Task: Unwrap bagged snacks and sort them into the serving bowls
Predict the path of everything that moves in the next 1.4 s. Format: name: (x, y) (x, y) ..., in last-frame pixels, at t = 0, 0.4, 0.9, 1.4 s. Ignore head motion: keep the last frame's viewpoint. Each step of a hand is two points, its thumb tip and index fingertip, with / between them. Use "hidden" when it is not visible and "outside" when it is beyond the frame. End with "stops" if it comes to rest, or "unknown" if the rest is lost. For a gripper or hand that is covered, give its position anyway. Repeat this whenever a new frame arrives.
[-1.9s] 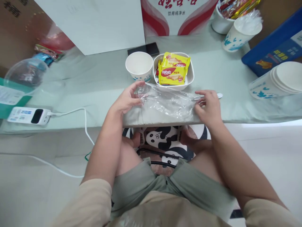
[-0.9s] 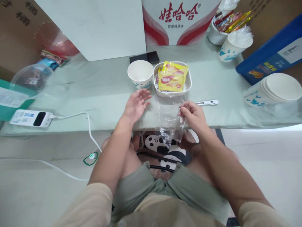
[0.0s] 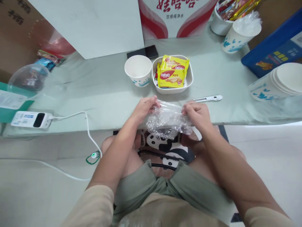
clear plastic wrap sheet: (168, 119) (168, 106) (167, 110) (169, 108)
left hand: (157, 95)/(157, 106) (160, 103)/(151, 94) (163, 106)/(162, 103) (160, 106)/(157, 98)
right hand: (184, 105)/(183, 115) (175, 109)/(182, 94) (177, 106)/(176, 103) (174, 109)/(178, 103)

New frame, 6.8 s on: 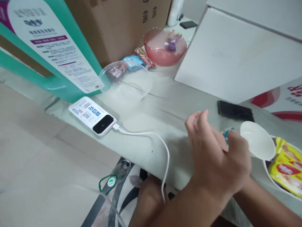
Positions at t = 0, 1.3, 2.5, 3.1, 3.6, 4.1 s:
clear plastic snack wrapping: (144, 59) (188, 119) outside outside outside outside
red snack bar: hidden hidden outside (287, 225) (274, 198) (261, 200)
green snack bar: hidden hidden (286, 217) (295, 214) (291, 197) (276, 201)
brown snack bar: hidden hidden (267, 192) (278, 191) hidden hidden
left hand: (232, 132)/(208, 110) (195, 120)/(179, 103) (282, 188)/(275, 179) (258, 197)/(242, 185) outside/(266, 173) (276, 194)/(264, 172)
right hand: (200, 133)/(195, 139) (195, 152)/(191, 140) outside outside outside outside

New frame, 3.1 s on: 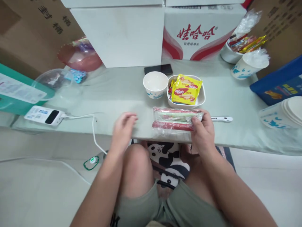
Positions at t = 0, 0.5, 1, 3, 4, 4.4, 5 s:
clear plastic snack wrapping: (176, 122) (165, 109) (165, 115) hidden (169, 122) (176, 115) (180, 117)
white utility knife: (220, 119) (220, 119) (214, 119) (186, 141) (216, 119) stops
red snack bar: (172, 126) (162, 115) (161, 121) hidden (168, 128) (173, 117) (179, 125)
green snack bar: (176, 118) (169, 109) (169, 117) hidden (172, 120) (176, 112) (180, 120)
left hand: (136, 115)/(137, 115) (163, 107)/(159, 103) (164, 112)/(160, 103) unknown
right hand: (192, 117)/(194, 112) (173, 123)/(181, 122) (213, 120)/(214, 108) (179, 139)/(186, 141) (183, 139)/(177, 130) (210, 124)/(205, 124) (221, 125)/(218, 121)

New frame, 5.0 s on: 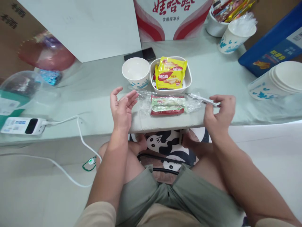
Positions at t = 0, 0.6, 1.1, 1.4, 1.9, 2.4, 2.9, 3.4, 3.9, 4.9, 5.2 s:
clear plastic snack wrapping: (166, 104) (166, 104) (158, 109) (158, 112) (152, 110) (148, 109) (142, 111) (145, 111) (154, 113) (157, 109) (156, 106)
red snack bar: (167, 113) (163, 114) hidden hidden hidden (168, 114) (162, 114) (166, 110) (187, 102) (170, 71) (166, 68)
green snack bar: (168, 107) (163, 108) (163, 118) (163, 120) (163, 117) (165, 111) (166, 110) (171, 108) (182, 100) (166, 62) (161, 63)
brown snack bar: (168, 96) (162, 96) (161, 104) (160, 108) (162, 106) (168, 107) (169, 105) (170, 100) (203, 88) (171, 65) (165, 61)
left hand: (128, 95)/(123, 92) (155, 115)/(155, 116) (149, 113)/(145, 121) (147, 107)/(143, 109) (142, 97)/(146, 104) (139, 94)/(138, 102) (137, 95)/(137, 104) (135, 97)/(131, 105) (134, 100)/(130, 106) (134, 104)/(131, 107) (135, 103)/(131, 107)
right hand: (209, 106)/(205, 102) (174, 104)/(167, 99) (163, 120)/(163, 102) (166, 122)/(165, 108) (166, 122)/(165, 106) (168, 119)/(168, 104) (169, 118)/(165, 105) (164, 117)/(166, 102) (185, 102)/(186, 100) (167, 67)/(166, 57) (164, 75)/(165, 56)

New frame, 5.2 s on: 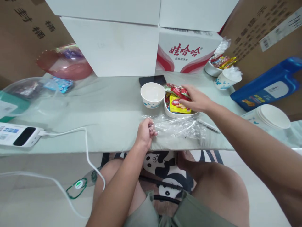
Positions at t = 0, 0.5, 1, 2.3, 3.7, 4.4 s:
red snack bar: (179, 95) (176, 105) (181, 105) (169, 90) (173, 93) (173, 93)
green snack bar: hidden hidden (214, 91) (199, 89) stops
green snack bar: hidden hidden (183, 89) (167, 92) (169, 93) (169, 93)
green snack bar: (176, 90) (174, 94) (178, 95) hidden (178, 93) (186, 106)
right hand: (179, 100)/(179, 85) (183, 111)/(176, 103) (209, 89)/(205, 89) (169, 96)/(169, 92) (179, 97)/(178, 93) (186, 99)/(187, 95)

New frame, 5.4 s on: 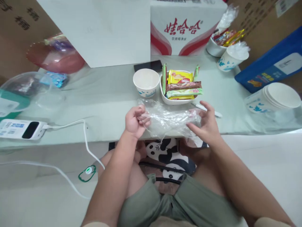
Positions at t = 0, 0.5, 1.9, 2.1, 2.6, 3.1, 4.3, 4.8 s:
clear plastic snack wrapping: (169, 120) (172, 122) (167, 126) (165, 125) (167, 121) (173, 141) (181, 132) (181, 129)
left hand: (143, 109)/(138, 114) (151, 126)/(146, 108) (141, 116)/(140, 118) (139, 109)/(137, 114) (145, 108)/(143, 106) (159, 121)/(162, 115) (169, 125)/(167, 122) (177, 135)/(171, 129)
right hand: (186, 124)/(196, 104) (198, 134)/(202, 118) (191, 126)/(191, 118) (192, 127)/(191, 116) (170, 141)/(164, 132) (192, 140)/(187, 145) (195, 135)/(190, 133) (194, 126)/(193, 128)

